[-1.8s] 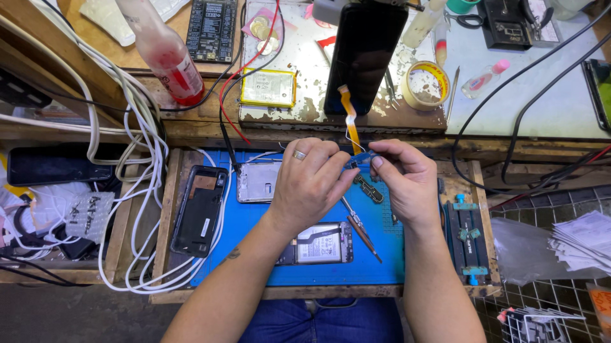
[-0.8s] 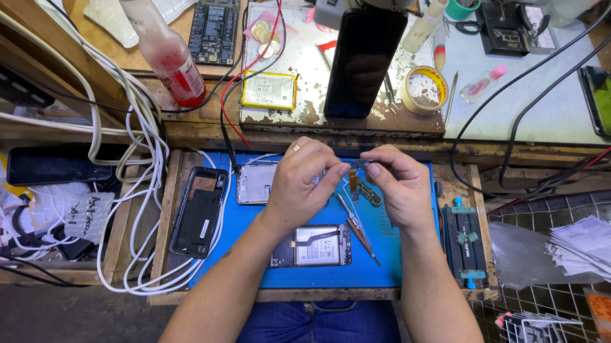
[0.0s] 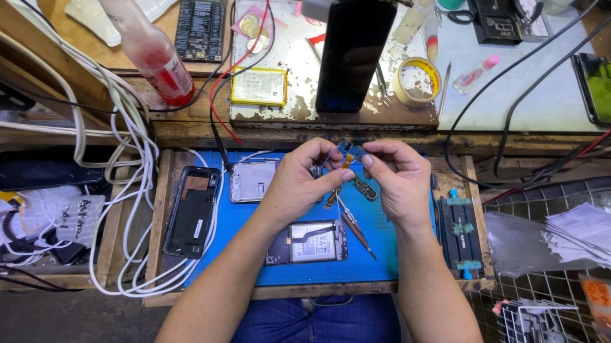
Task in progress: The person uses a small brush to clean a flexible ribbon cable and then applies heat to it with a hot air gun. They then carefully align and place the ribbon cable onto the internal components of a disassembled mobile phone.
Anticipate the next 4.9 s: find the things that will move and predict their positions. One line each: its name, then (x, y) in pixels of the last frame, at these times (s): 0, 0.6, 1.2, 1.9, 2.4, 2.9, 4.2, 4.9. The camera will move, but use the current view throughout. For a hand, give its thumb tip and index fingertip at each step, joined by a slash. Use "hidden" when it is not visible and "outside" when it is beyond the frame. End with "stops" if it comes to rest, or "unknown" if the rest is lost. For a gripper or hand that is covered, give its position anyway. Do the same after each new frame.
orange ribbon cable with small circuit board: (342, 173) (349, 161) (317, 241) (308, 234) (317, 237) (308, 239) (345, 248) (345, 253)
small black brush: (436, 205) (436, 205) (436, 205) (435, 196) (452, 219) (357, 273) (427, 287) (432, 279)
opened phone body with white battery: (306, 242) (306, 242) (306, 242) (306, 242) (306, 242) (315, 245) (258, 233) (258, 233)
slim copper and silver screwdriver: (355, 226) (353, 220) (374, 225) (377, 231) stops
left hand: (350, 174)/(339, 163) (347, 171)/(345, 172) (321, 246)/(313, 246) (308, 246)/(301, 229) (316, 255)/(316, 226) (308, 255)/(306, 238) (353, 255)/(350, 245) (355, 270)/(356, 242)
right hand: (366, 159)/(368, 146) (357, 232)/(360, 214) (375, 242)/(379, 225) (432, 201)/(439, 196) (456, 208)/(454, 206) (348, 259)/(351, 237) (405, 255)/(395, 245) (410, 267)/(411, 244)

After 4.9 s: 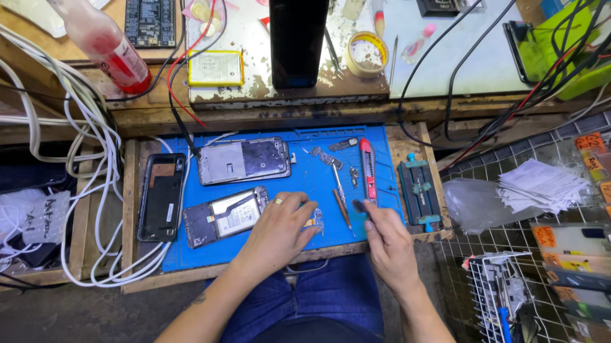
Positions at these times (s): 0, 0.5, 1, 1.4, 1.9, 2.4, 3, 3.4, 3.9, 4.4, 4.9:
small black brush: (370, 219) (422, 178) outside outside (437, 261) (461, 306) (460, 298) (457, 298) (455, 299) stops
small clear squeeze bottle with nozzle: (353, 9) (353, 9) outside (357, 21) (370, 242) (441, 261) (453, 259) (454, 257) (455, 264) (453, 267) (445, 255)
left hand: (316, 233)/(314, 207) (323, 182)/(317, 169) (331, 198)/(305, 193) (325, 192)/(314, 175) (370, 259)/(367, 225) (409, 263)/(419, 242) (421, 260)/(430, 242) (423, 258)/(429, 243) (423, 264)/(430, 252) (422, 268)/(431, 256) (415, 257)/(419, 247)
right hand: (368, 223)/(366, 202) (413, 182)/(419, 166) outside (387, 20)/(385, 18) (419, 265)/(421, 231) (448, 305)/(445, 274) (447, 294)/(438, 268) (446, 297)/(436, 272) (444, 299)/(434, 273) stops

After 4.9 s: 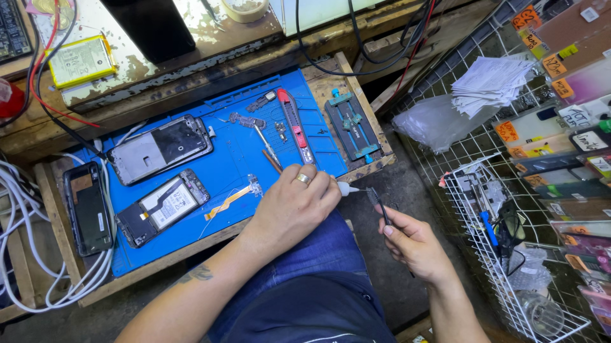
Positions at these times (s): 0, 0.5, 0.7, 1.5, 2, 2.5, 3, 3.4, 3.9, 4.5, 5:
orange ribbon cable with small circuit board: (231, 200) (231, 200) (231, 200) (231, 200) (231, 200) (234, 193) (239, 191) (240, 191) (242, 192) (229, 197) (227, 195)
small black brush: (390, 227) (388, 222) (386, 217) (388, 219) (371, 209) (290, 199) (266, 187) (266, 182) (272, 168) (268, 193) (263, 193)
small clear squeeze bottle with nozzle: (342, 189) (330, 184) (280, 105) hidden hidden hidden hidden hidden hidden hidden hidden
left hand: (324, 199)/(326, 188) (315, 191)/(318, 173) (293, 121)/(275, 90) outside (235, 167)/(229, 152) (229, 200)/(224, 177) (233, 203)/(223, 174) (233, 202)/(223, 173) (233, 204)/(223, 182) (226, 202)/(216, 172) (224, 202)/(217, 174)
right hand: (385, 229)/(376, 207) (384, 225)/(375, 204) (384, 224)/(376, 202) (390, 234)/(385, 214) (371, 222)/(366, 202) (289, 208)/(280, 190) (275, 199)/(256, 182) (282, 197)/(257, 180) (281, 184)/(264, 167) (270, 201)/(257, 185) (265, 202)/(251, 185)

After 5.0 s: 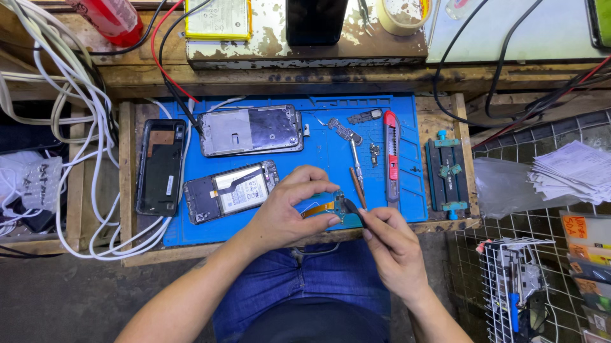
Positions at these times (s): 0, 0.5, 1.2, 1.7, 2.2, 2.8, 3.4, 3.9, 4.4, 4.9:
orange ribbon cable with small circuit board: (321, 209) (309, 192) (326, 219) (324, 219) stops
small black brush: (368, 224) (390, 214) (368, 208) (363, 203) (363, 205) (368, 205) stops
left hand: (335, 224)/(336, 191) (327, 196)/(335, 188) (327, 188)/(346, 193) (324, 188)/(341, 193) (322, 189)/(341, 188) (326, 191)/(345, 194) (326, 194)/(348, 195) (325, 195)/(347, 195) stops
right hand: (365, 233)/(359, 212) (382, 223)/(382, 200) (364, 217)/(364, 197) (364, 215)/(363, 194) (363, 218)/(360, 197) (370, 218)/(364, 198) (369, 217)/(363, 197) (369, 213)/(364, 194) (369, 216)/(363, 197) (373, 216)/(370, 197)

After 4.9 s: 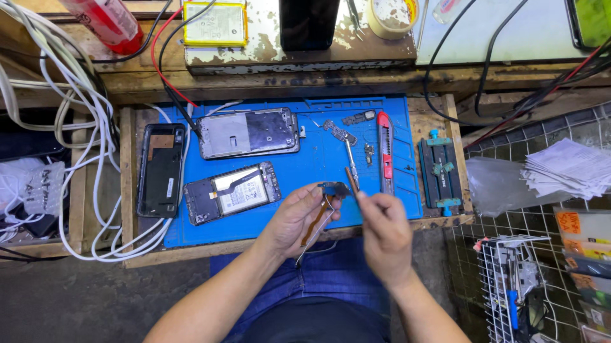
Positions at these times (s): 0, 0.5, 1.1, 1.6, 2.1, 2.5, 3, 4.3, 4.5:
small black brush: (363, 199) (385, 215) (370, 214) (370, 213) (365, 217) (366, 220) (372, 214) (364, 215) (367, 213)
left hand: (318, 191)/(337, 190) (335, 225)/(334, 189) (332, 222)/(331, 188) (330, 220)/(328, 187) stops
right hand: (367, 212)/(364, 193) (383, 222)/(378, 205) (370, 223)/(363, 207) (366, 223)/(362, 206) (363, 226)/(359, 209) (363, 226)/(357, 208) (369, 220)/(366, 203) (360, 223)/(357, 206) (363, 223)/(358, 205)

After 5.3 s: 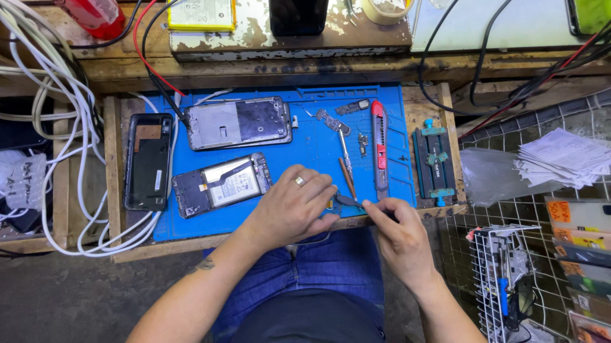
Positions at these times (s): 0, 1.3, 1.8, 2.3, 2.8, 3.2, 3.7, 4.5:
small black brush: (371, 209) (375, 205) (371, 222) (367, 219) (375, 212) (385, 217) (374, 218) (372, 213)
right hand: (376, 225)/(363, 204) (385, 224)/(371, 200) (377, 232)/(365, 211) (376, 230)/(365, 210) (381, 229)/(368, 209) (391, 230)/(380, 210) (378, 229)/(369, 211) (377, 227)/(365, 206)

